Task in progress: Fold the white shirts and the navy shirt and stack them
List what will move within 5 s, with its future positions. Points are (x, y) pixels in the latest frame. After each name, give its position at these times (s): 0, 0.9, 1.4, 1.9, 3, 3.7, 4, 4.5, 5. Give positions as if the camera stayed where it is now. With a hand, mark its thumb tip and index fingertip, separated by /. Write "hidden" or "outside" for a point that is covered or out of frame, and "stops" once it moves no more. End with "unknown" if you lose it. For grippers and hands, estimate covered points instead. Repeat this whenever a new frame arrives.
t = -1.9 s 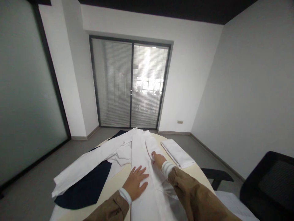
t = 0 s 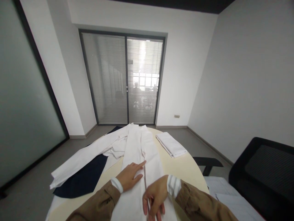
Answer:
white shirt: (143, 167) (141, 160) (140, 159) (140, 159) (141, 158) (141, 159) (139, 157) (140, 157) (141, 161)
left hand: (142, 176)/(147, 164) (143, 181)/(151, 176) (143, 180)/(149, 177) (144, 185)/(149, 181) unknown
right hand: outside/(148, 217) (145, 147)/(142, 146) (142, 144)/(141, 142) (139, 151)/(139, 145) (153, 137)/(151, 135) (150, 135)/(150, 132) unknown

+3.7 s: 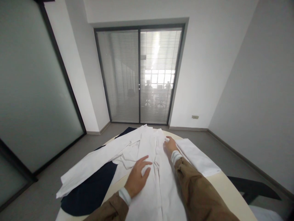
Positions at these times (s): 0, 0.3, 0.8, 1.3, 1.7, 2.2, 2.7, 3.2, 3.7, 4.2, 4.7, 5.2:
white shirt: (155, 171) (154, 172) (156, 172) (160, 189) outside outside (157, 218) (157, 196) (159, 197) (162, 204) (163, 208) (165, 209)
left hand: (149, 168)/(152, 165) (142, 144)/(143, 142) (143, 142)/(144, 139) (138, 153)/(135, 146) (130, 199)/(131, 197) (133, 186)/(131, 185) (140, 172)/(135, 174) (144, 157)/(139, 150) (143, 171)/(141, 168) (145, 193)/(142, 193) (138, 220)/(148, 195) outside

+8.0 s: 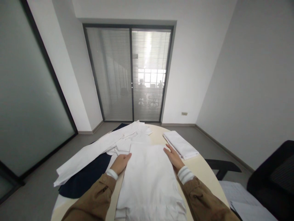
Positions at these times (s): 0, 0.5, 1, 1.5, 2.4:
left hand: (132, 154)/(130, 162) (131, 151)/(129, 160) (131, 158)/(131, 153) (130, 152)/(128, 149) (131, 149)/(131, 148)
right hand: (165, 149)/(165, 144) (165, 150)/(165, 152) (165, 151)/(164, 146) stops

